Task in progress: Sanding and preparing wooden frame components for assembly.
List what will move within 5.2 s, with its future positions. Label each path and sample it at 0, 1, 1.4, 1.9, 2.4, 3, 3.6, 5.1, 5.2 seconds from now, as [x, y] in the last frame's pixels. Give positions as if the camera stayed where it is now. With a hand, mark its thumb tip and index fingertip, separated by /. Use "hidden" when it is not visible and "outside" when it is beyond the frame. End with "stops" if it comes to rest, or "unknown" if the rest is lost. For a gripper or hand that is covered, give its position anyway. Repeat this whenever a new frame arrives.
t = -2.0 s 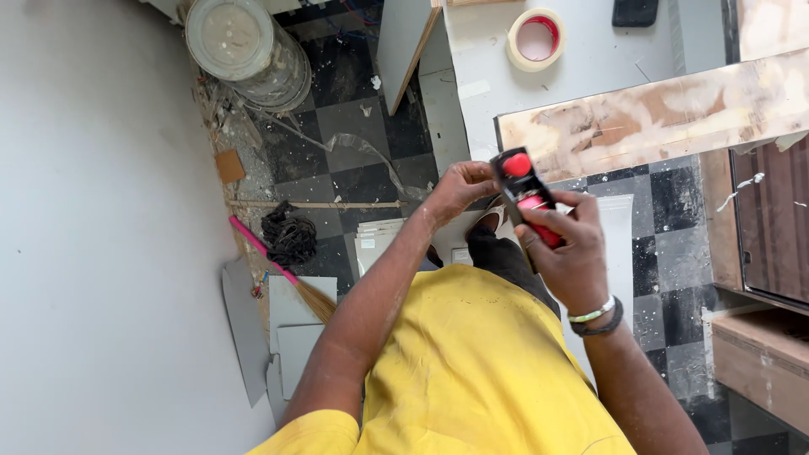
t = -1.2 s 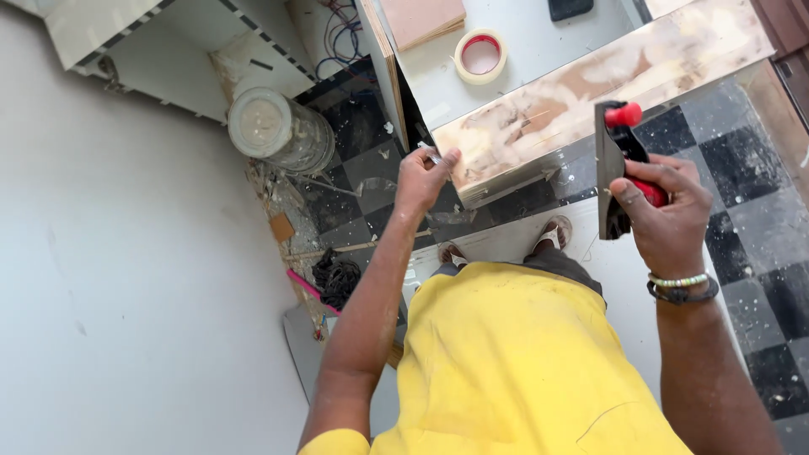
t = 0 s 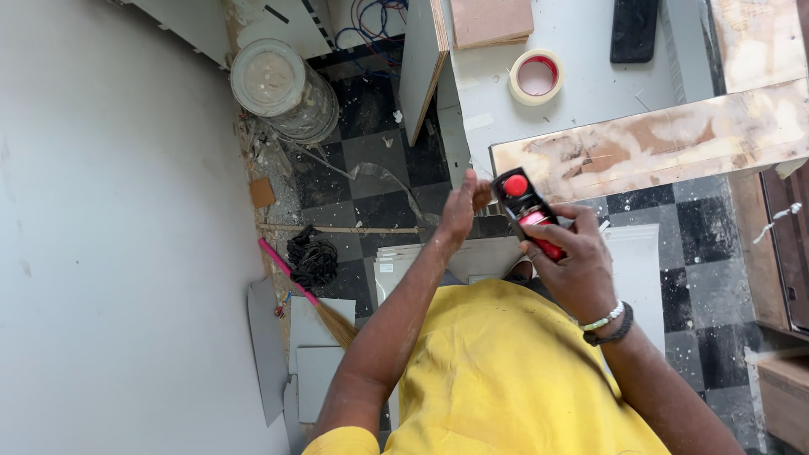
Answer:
red and black hand plane: [528, 215] [594, 168] [716, 264] outside outside outside outside outside outside
left hand: [464, 175]/[492, 187] [498, 185]/[494, 180] [489, 189]/[479, 167] [663, 277]/[653, 200] [781, 232]/[806, 157] outside outside outside outside
right hand: [524, 246]/[532, 225] [590, 185]/[602, 169] [726, 280]/[726, 274] outside outside outside outside outside outside

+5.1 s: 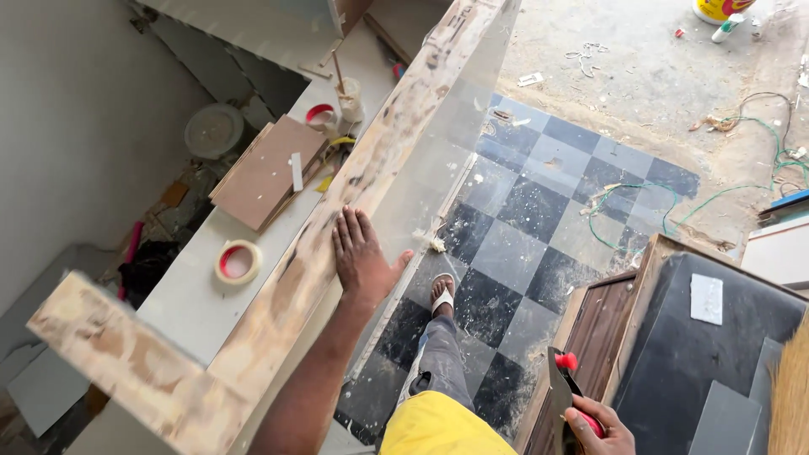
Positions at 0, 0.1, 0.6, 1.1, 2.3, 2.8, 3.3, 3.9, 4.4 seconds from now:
red and black hand plane: [568, 402] [583, 371] [619, 128] outside outside outside outside outside outside
left hand: [413, 254]/[355, 208] [432, 206]/[375, 163] [495, 100]/[452, 52] [536, 8]/outside outside outside outside outside outside
right hand: [573, 412]/[575, 401] [587, 385]/[594, 374] [620, 146]/[625, 137] outside outside outside outside outside outside

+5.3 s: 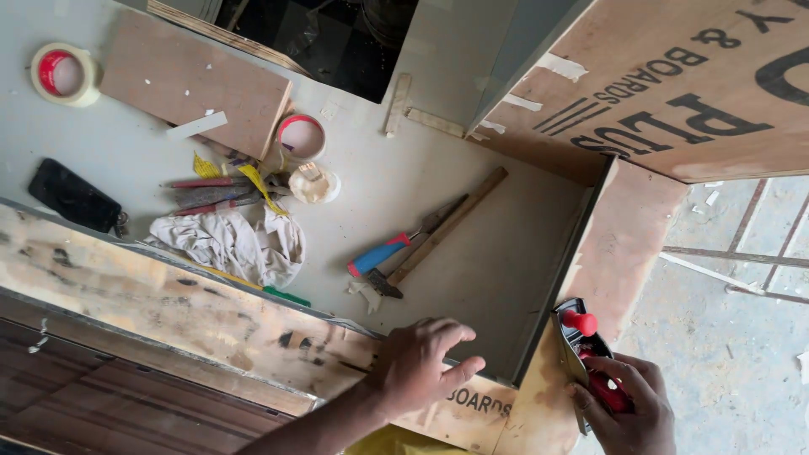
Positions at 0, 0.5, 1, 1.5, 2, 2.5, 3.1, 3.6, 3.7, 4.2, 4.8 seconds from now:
red and black hand plane: [592, 363] [595, 326] [586, 313] [582, 303] [579, 348] [593, 372] stops
small white strip: [196, 125] [196, 125] [196, 125] [222, 115] [320, 97] [590, 228] [559, 196] [601, 153] [611, 154] [600, 153] [604, 157]
left hand: [480, 364]/[468, 337] [462, 294]/[444, 260] [409, 350]/[381, 335] [212, 116]/[180, 104] [264, 106]/[265, 96] [544, 218]/[556, 213] [570, 189]/[554, 181] [597, 158]/[604, 144] [602, 159]/[604, 151] [599, 156]/[597, 154] [602, 162]/[601, 159]
right hand: [575, 389]/[592, 361] [622, 321]/[615, 300] [538, 360]/[524, 341] [538, 336]/[527, 319] [564, 349]/[559, 320] [637, 287]/[686, 239] [542, 218]/[557, 198] [651, 202]/[653, 190] [648, 201]/[650, 191] [649, 203]/[649, 199] [647, 208]/[648, 201]

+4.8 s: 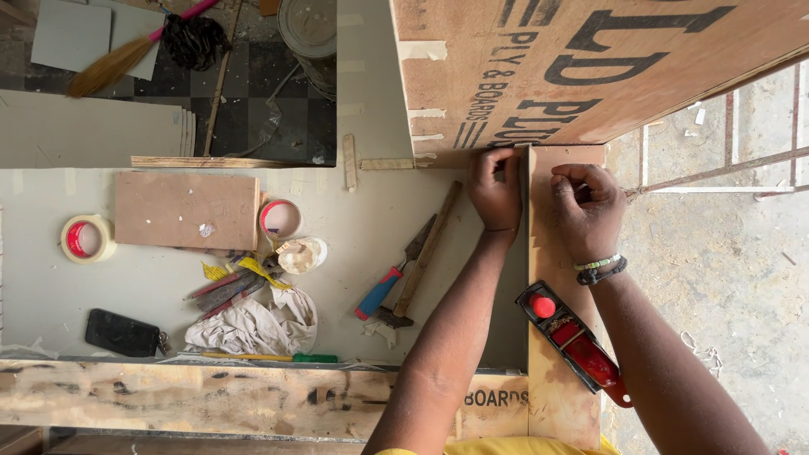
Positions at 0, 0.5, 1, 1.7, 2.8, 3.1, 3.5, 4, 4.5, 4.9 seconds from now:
small white strip: [516, 147] [510, 149] [501, 145] [496, 175] [713, 241] [652, 169] [616, 134] [633, 133] [660, 137] [678, 212]
left hand: [514, 152]/[511, 151] [509, 153]/[503, 157] [507, 147]/[497, 151] [484, 167]/[470, 163] [642, 200]/[599, 157] [630, 204]/[571, 156] [594, 153]/[572, 134] [546, 143]/[535, 142] [701, 159]/[634, 141] [617, 319]/[564, 362]
right hand: [559, 179]/[558, 173] [561, 175]/[560, 170] [562, 172]/[559, 169] [568, 176]/[565, 168] [720, 247]/[684, 237] [653, 186]/[629, 167] [619, 138]/[593, 145] [632, 131]/[608, 142] [659, 134]/[635, 145] [671, 223]/[646, 225]

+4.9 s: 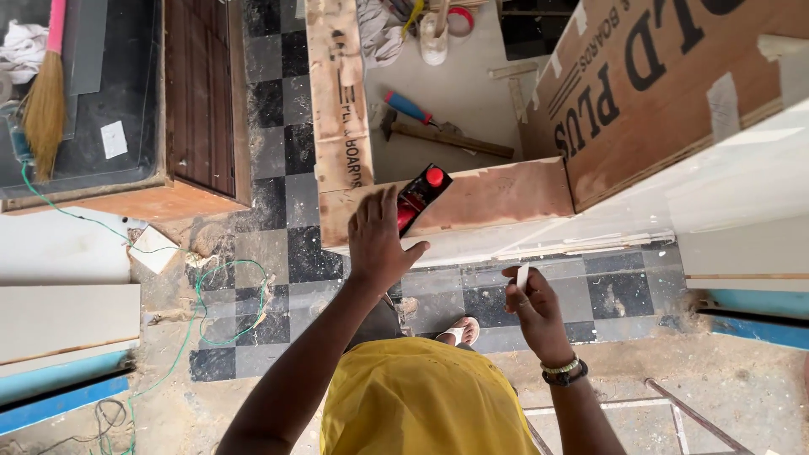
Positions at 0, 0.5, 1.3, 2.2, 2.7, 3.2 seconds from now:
red and black hand plane: [411, 205] [405, 193] [437, 112] [453, 176] hidden hidden
small white strip: [522, 278] [447, 230] hidden hidden hidden hidden
left hand: [427, 240]/[393, 184] [403, 221]/[397, 197] [372, 136]/[341, 97] [364, 134]/[324, 119] [267, 135]/[288, 131] [129, 67]/[191, 55]
right hand: [510, 287]/[504, 276] [416, 232]/[427, 212] [422, 122]/[451, 123] [445, 157]/[449, 147] [434, 121]/[444, 116] [135, 74]/[182, 68]

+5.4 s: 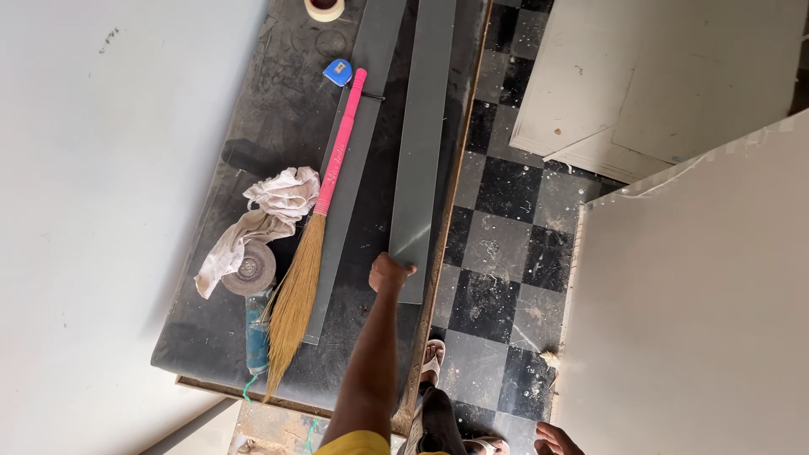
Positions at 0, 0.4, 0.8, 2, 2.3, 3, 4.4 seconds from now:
long grey laminate strip: [358, 139] [358, 139] [341, 160] [551, 298] [627, 353] outside outside
long grey laminate strip: [423, 133] [419, 145] [410, 170] stops
left hand: [421, 271]/[393, 260] [392, 270]/[382, 279] [340, 291]/[290, 278] [496, 338]/[506, 324] [609, 304]/[625, 287] outside outside
right hand: [539, 437]/[544, 426] [554, 433]/[551, 418] outside/[539, 445] outside outside outside outside

